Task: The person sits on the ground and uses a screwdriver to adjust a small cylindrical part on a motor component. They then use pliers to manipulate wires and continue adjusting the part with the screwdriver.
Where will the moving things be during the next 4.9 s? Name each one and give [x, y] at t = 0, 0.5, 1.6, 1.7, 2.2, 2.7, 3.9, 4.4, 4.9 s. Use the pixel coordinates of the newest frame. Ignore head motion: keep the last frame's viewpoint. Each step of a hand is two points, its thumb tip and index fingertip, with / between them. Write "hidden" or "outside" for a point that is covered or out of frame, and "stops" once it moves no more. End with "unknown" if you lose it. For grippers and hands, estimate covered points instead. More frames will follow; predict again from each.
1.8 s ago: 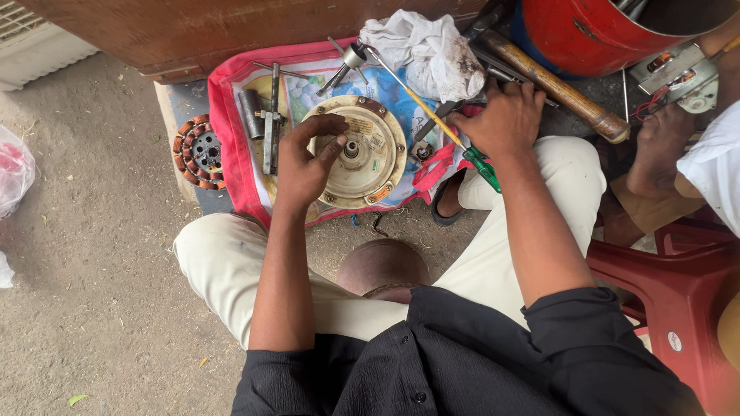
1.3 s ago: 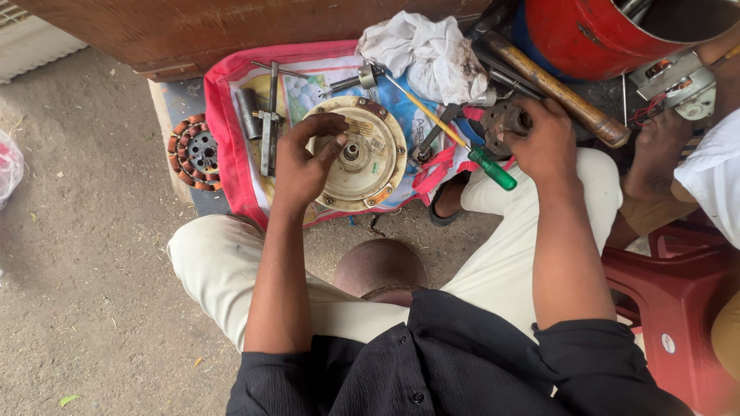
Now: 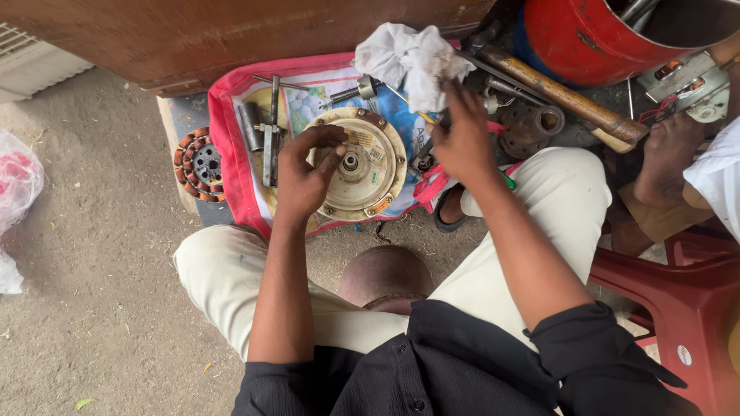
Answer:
stained white rag: [410, 62] [394, 67] [406, 72] stops
wooden-handled hammer: [553, 89] [553, 89] [595, 73] [615, 73] [582, 96] [632, 77] [549, 94] [534, 106] [534, 106]
left hand: [343, 150]/[340, 136] [342, 151]/[340, 136] [481, 149]/[492, 96] [483, 129]/[493, 66] [493, 96]/[493, 81] [488, 44]/[485, 44] [354, 167]/[347, 152] [281, 165]/[280, 153] [291, 153]/[292, 148]
right hand: [432, 126]/[448, 78] [393, 136]/[382, 104] [630, 151]/[654, 132] [653, 149]/[672, 139] [627, 153]/[653, 146] [680, 159]/[695, 153] [573, 139]/[595, 123] [488, 184]/[487, 164] [419, 194]/[416, 185]

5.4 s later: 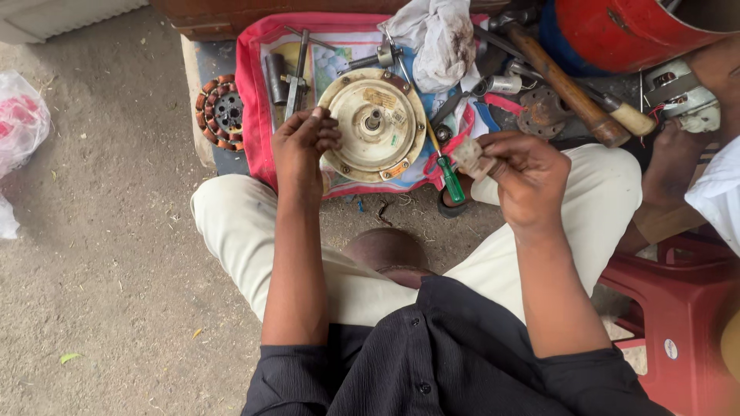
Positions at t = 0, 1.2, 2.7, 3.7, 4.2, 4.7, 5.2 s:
small clear plastic packet: [469, 157] [381, 176] [374, 142] stops
left hand: [316, 110]/[325, 113] [379, 189]/[370, 180] [298, 135]/[301, 121] [360, 155]/[359, 117] [372, 151]/[363, 113] stops
right hand: [484, 161]/[492, 151] [405, 174]/[396, 167] [425, 140]/[430, 124] [657, 141]/[668, 137] [650, 139]/[657, 137] [700, 136]/[727, 130] [624, 142]/[651, 128]

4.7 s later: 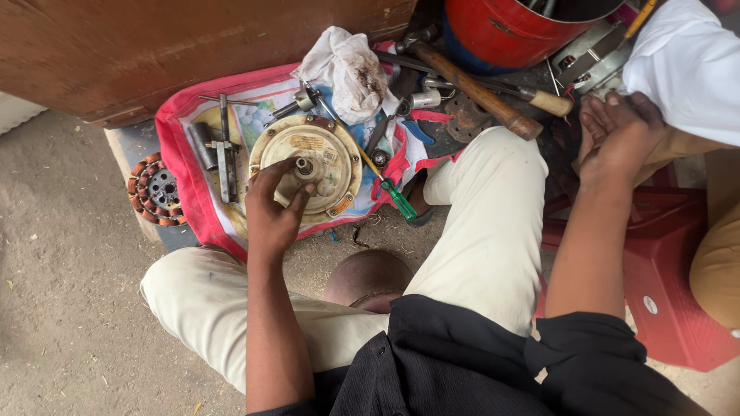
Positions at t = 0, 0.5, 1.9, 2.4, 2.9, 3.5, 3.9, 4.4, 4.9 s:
green screwdriver with long steel shaft: hidden hidden [552, 169] [552, 174] [430, 203] [436, 213] [425, 208] [412, 225] [424, 218]
left hand: [312, 189]/[294, 160] [310, 187]/[293, 161] [299, 186]/[292, 157] [339, 189]/[329, 169] [386, 221]/[394, 189] [313, 173]/[291, 147] [314, 169]/[304, 150] [313, 170]/[306, 153] [323, 168]/[309, 156]
right hand: [610, 106]/[631, 94] [554, 121]/[573, 103] [560, 196]/[555, 188] [557, 289]/[539, 273] [488, 216]/[444, 216] [463, 231]/[465, 216] [450, 225]/[450, 205] [431, 241]/[428, 233] [447, 238]/[446, 225]

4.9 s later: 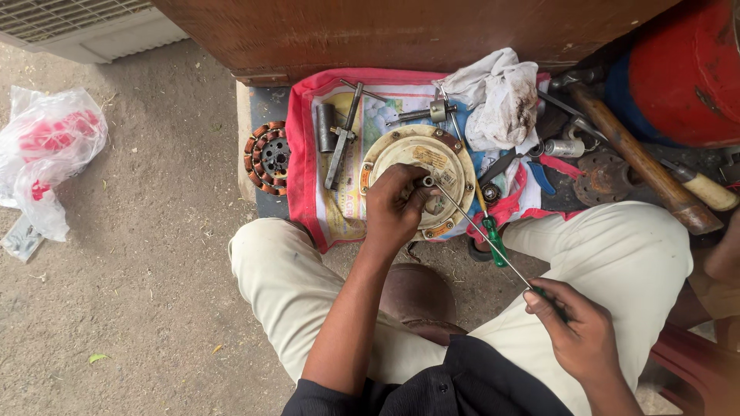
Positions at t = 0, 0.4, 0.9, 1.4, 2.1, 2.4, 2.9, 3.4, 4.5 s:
green screwdriver with long steel shaft: [513, 270] [525, 262] [542, 230] [555, 273] [497, 269] [498, 271] [524, 255] [546, 224] hidden
left hand: [434, 190]/[425, 174] [434, 191]/[427, 173] [436, 194]/[434, 174] [423, 179]/[425, 164] [416, 149]/[419, 151] [413, 151]/[420, 158] [416, 151]/[422, 158] [412, 163]/[417, 162] [415, 166]/[421, 168]
right hand: [533, 302]/[535, 286] [543, 287]/[550, 272] [568, 246]/[570, 235] [568, 303]/[581, 293] [512, 300]/[518, 285] [507, 301]/[515, 287] [551, 284]/[554, 272] [589, 253]/[588, 240] unknown

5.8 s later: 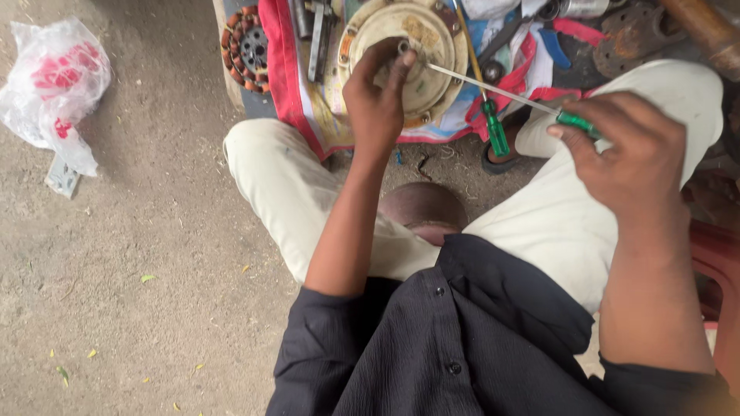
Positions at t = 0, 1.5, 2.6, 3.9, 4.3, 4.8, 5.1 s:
green screwdriver with long steel shaft: [532, 104] [504, 43] [473, 132] [585, 123] [506, 142] [485, 149] [479, 154]
round cream motor housing: [405, 61] [396, 66] [393, 63] [394, 67] [396, 69] stops
left hand: [409, 54]/[395, 37] [398, 35]/[401, 40] [401, 62]/[391, 70] [393, 76]/[373, 91] [403, 44]/[409, 37] [401, 47]/[402, 38] [399, 50]/[401, 44]
right hand: [550, 126]/[567, 109] [554, 60]/[533, 48] [511, 129]/[494, 121] [593, 145]/[604, 122] [521, 169]/[534, 150] [500, 180]/[513, 160] [491, 181]/[503, 166]

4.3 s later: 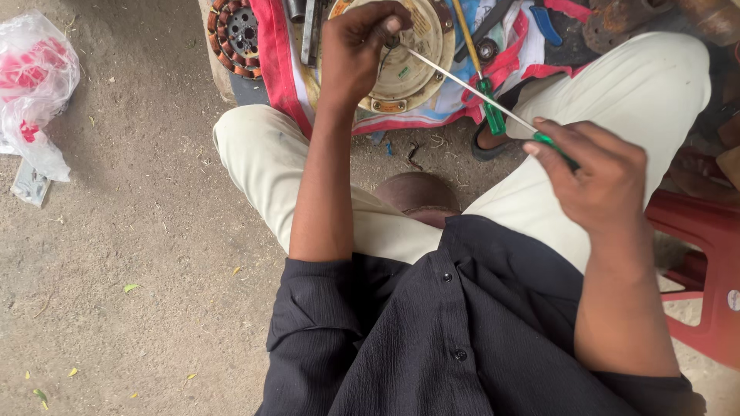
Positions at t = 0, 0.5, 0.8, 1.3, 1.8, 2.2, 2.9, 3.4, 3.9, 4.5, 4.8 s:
green screwdriver with long steel shaft: [511, 116] [490, 124] [485, 129] [468, 123] [504, 67] [505, 76] [502, 52] [456, 101] [521, 122] [514, 128] [510, 127]
left hand: [400, 20]/[406, 13] [398, 24]/[398, 15] [396, 27]/[398, 21] [376, 20]/[375, 32] [373, 14]/[375, 19] [374, 10]/[379, 17] [389, 8]/[391, 16] [380, 20]/[370, 13] [380, 41]/[375, 39] [363, 38]/[364, 32] [370, 41]/[374, 49]
right hand: [527, 142]/[540, 122] [505, 154]/[518, 134] [497, 155]/[509, 139] [482, 157]/[490, 134] [551, 96]/[539, 86] [532, 99]/[540, 90] [558, 68]/[544, 61] [490, 112]/[481, 102] [543, 144]/[551, 134] [535, 146]/[542, 137] [531, 146]/[539, 137]

